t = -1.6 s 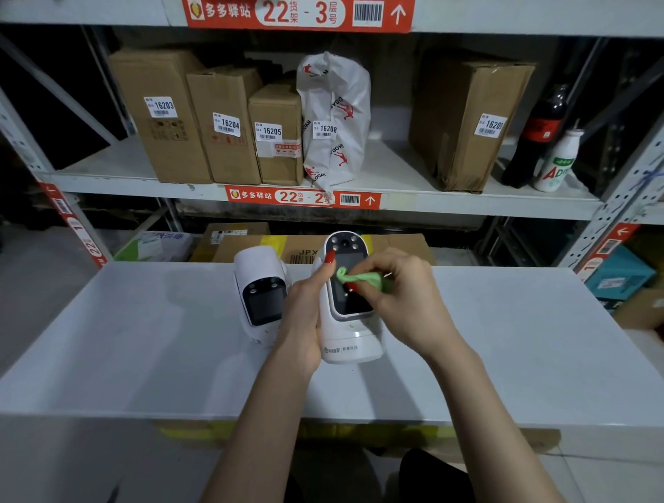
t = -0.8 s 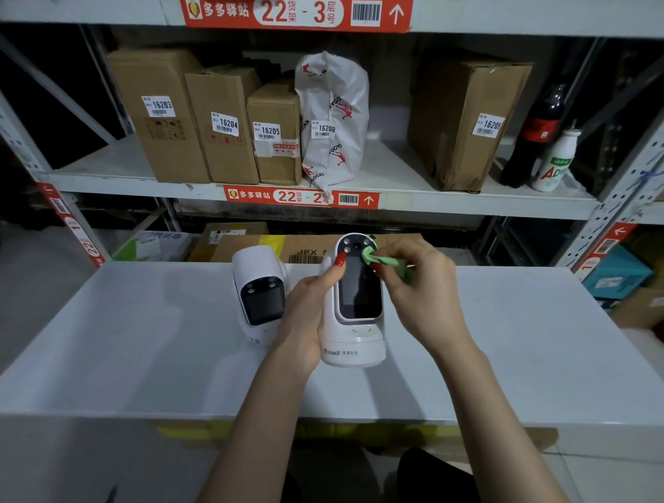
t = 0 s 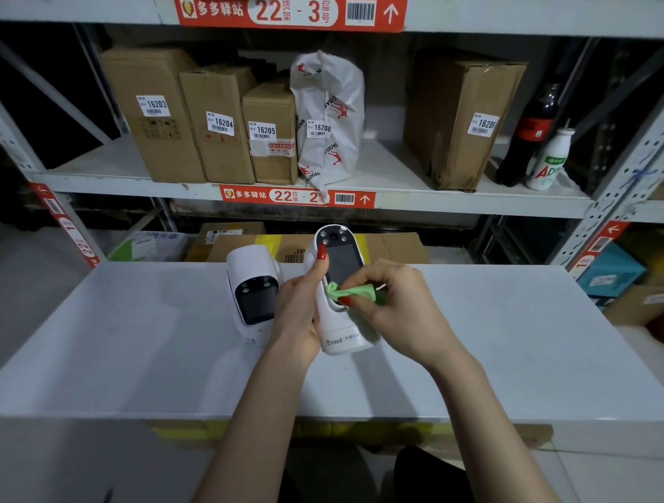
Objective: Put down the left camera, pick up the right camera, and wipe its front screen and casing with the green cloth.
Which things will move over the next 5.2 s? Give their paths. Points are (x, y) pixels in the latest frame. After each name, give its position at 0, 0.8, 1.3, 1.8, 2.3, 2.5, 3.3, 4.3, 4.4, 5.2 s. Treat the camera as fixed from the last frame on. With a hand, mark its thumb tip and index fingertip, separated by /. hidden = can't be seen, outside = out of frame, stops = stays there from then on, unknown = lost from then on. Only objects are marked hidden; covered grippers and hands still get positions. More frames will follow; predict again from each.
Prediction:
white security camera with black screen: (342, 289) (346, 288) (348, 290) (349, 288) (339, 289) (335, 290) (335, 294) (355, 290) (357, 290) (363, 310)
green cloth: (354, 292) (383, 286) (378, 300) (394, 289) (366, 303) (355, 318) (371, 293) (402, 266) (405, 264) (412, 266)
left hand: (330, 254)/(336, 271) (331, 256)/(343, 272) (339, 253)/(330, 272) (330, 255)/(339, 270) (325, 253)/(337, 279) (316, 261)/(343, 282) (322, 263)/(337, 286) (328, 250)/(361, 257) (334, 250)/(366, 258) (357, 260)/(376, 274)
right hand: (349, 297)/(341, 292) (377, 288)/(367, 281) (379, 303)/(361, 298) (391, 290)/(380, 287) (359, 308)/(349, 298) (346, 319)/(339, 311) (367, 296)/(353, 288) (392, 266)/(385, 264) (397, 263)/(388, 259) (411, 253)/(391, 232)

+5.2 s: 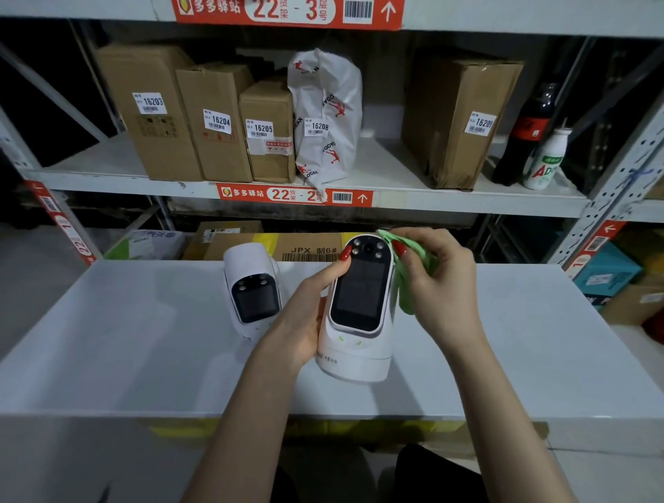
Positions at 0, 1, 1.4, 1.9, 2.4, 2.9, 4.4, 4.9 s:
white security camera with black screen: (359, 308) (352, 297) (350, 292) (348, 292) (345, 290) (351, 291) (331, 283) (327, 282)
green cloth: (408, 264) (402, 271) (397, 275) (389, 274) (391, 276) (399, 279) (398, 293) (397, 295)
left hand: (354, 258)/(373, 272) (335, 248)/(364, 264) (328, 247)/(355, 261) (321, 244)/(353, 262) (314, 244)/(353, 263) (319, 241)/(355, 263) (295, 247)/(333, 256) (290, 248)/(321, 253)
right hand: (407, 252)/(388, 230) (402, 257)/(386, 239) (394, 259)/(380, 248) (368, 266)/(361, 254) (372, 262)/(369, 255) (390, 260)/(383, 250) (369, 281)/(363, 276) (368, 276)/(366, 274)

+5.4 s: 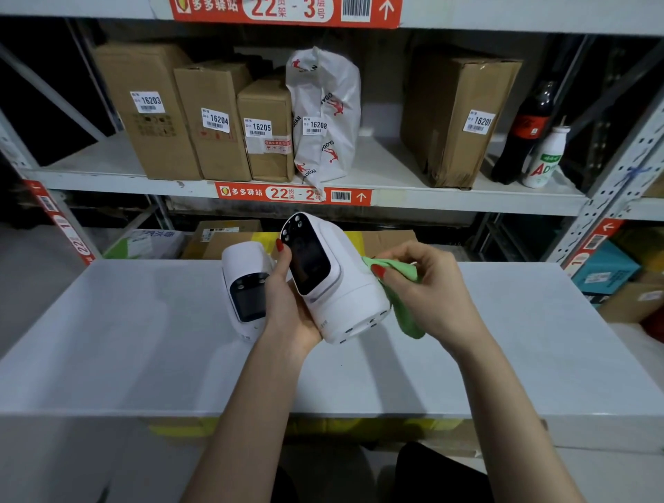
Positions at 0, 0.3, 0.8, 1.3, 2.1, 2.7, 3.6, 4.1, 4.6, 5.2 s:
white security camera with black screen: (333, 278) (339, 279) (324, 278) (325, 280) (325, 274) (328, 272) (330, 273) (346, 287) (352, 294) (350, 301)
green cloth: (402, 288) (401, 284) (403, 293) (399, 292) (381, 334) (367, 341) (391, 312) (375, 259) (387, 252) (386, 248)
left hand: (291, 240)/(330, 245) (297, 241)/(336, 248) (282, 242)/(317, 248) (284, 243)/(322, 250) (283, 243)/(314, 246) (285, 236)/(330, 242) (302, 235)/(323, 242) (348, 243)/(352, 252) (363, 255)/(359, 263) (360, 265)/(360, 269)
right hand: (377, 266)/(375, 266) (381, 263)/(377, 263) (371, 270)/(372, 272) (364, 273)/(362, 272) (375, 285)/(373, 310) (339, 263)/(330, 300) (379, 274)/(364, 275) (367, 254)/(359, 240) (385, 253)/(376, 237) (397, 252)/(381, 233)

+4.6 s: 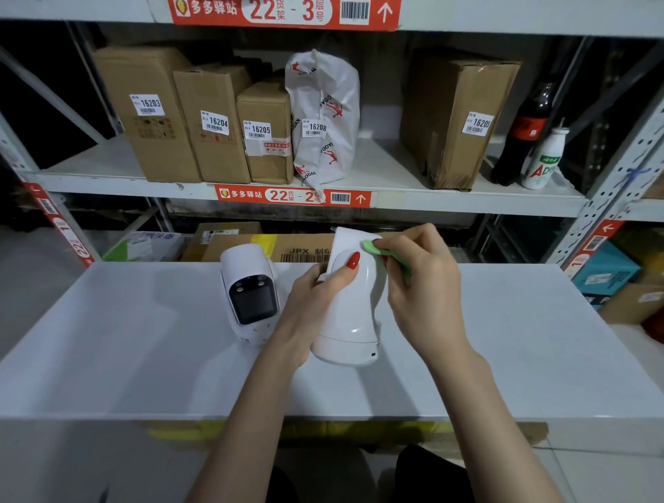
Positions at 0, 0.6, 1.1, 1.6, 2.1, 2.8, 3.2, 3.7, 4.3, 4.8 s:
white security camera with black screen: (351, 297) (349, 304) (355, 311) (351, 299) (352, 302) (344, 296) (341, 294) (345, 290) (344, 287) (339, 287)
green cloth: (386, 254) (385, 250) (410, 257) (404, 287) (403, 275) (386, 283) (376, 273) (390, 278) (389, 278) (374, 278)
left hand: (362, 257)/(358, 265) (359, 267)/(359, 272) (362, 273)/(373, 281) (341, 255)/(358, 260) (344, 256)/(360, 263) (331, 249)/(347, 256) (327, 248)/(350, 259) (324, 245)/(351, 255) (320, 244)/(346, 255) (312, 244)/(343, 258)
right hand: (384, 255)/(375, 239) (396, 254)/(380, 235) (413, 261)/(384, 237) (401, 266)/(384, 254) (404, 260)/(388, 241) (373, 259)/(364, 247) (366, 272)/(349, 261) (390, 263)/(375, 247) (388, 264)/(371, 252) (357, 279)/(348, 269)

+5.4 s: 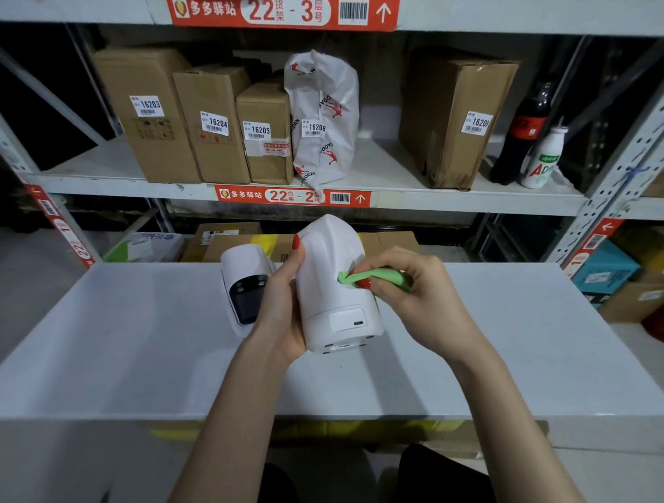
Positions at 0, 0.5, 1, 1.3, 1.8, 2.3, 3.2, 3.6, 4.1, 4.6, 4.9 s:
white security camera with black screen: (336, 284) (325, 277) (322, 278) (322, 280) (319, 278) (328, 276) (325, 268) (326, 271) (324, 270) (336, 266) (330, 265)
green cloth: (379, 277) (381, 291) (372, 281) (372, 280) (369, 278) (385, 270) (385, 315) (371, 331) (362, 335) (376, 264) (371, 258)
left hand: (305, 242)/(334, 255) (304, 239)/(320, 249) (295, 241)/(322, 254) (295, 242)/(322, 257) (292, 242)/(318, 256) (292, 240)/(322, 246) (281, 233)/(316, 233) (283, 234)/(322, 237) (282, 234)/(325, 234) (294, 235)/(337, 235) (292, 228)/(334, 238)
right hand: (366, 280)/(351, 273) (363, 281)/(354, 277) (359, 286)/(347, 274) (365, 283)/(346, 268) (361, 280)/(339, 266) (374, 271)/(355, 259) (378, 278)/(366, 282) (364, 280)/(357, 296) (320, 280)/(331, 287) (321, 294)/(363, 279) (318, 310)/(368, 274)

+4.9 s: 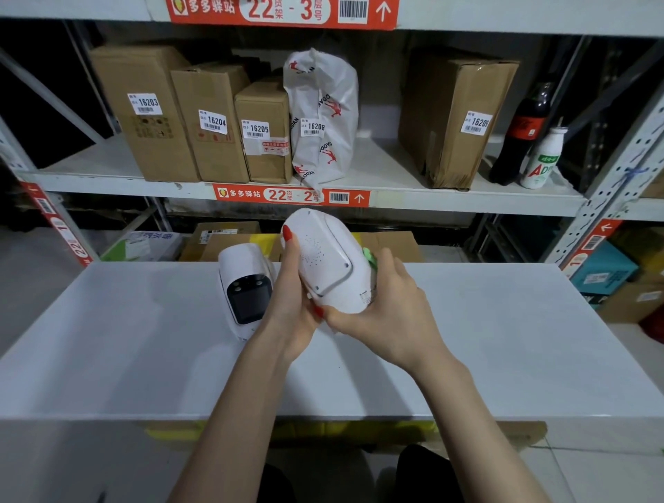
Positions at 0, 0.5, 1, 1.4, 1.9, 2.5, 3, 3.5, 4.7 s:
white security camera with black screen: (329, 264) (324, 277) (345, 288) (351, 296) (350, 302) (354, 304) (343, 295) (338, 294) (348, 299)
green cloth: (369, 258) (360, 261) (385, 252) (400, 254) (387, 247) (404, 254) (386, 270) (374, 291) (389, 272)
left hand: (290, 227)/(332, 237) (282, 234)/(313, 239) (330, 246)/(355, 250) (350, 250)/(371, 257) (357, 251)/(366, 256) (348, 254)/(379, 267) (326, 242)/(354, 251) (319, 242)/(346, 257) (320, 243)/(353, 260)
right hand: (316, 310)/(367, 274) (372, 266)/(369, 287) (384, 245)/(374, 234) (397, 245)/(386, 232) (393, 249)/(379, 226) (406, 255)/(389, 232) (383, 256)/(370, 241) (360, 274)/(350, 266) (385, 257)/(374, 240)

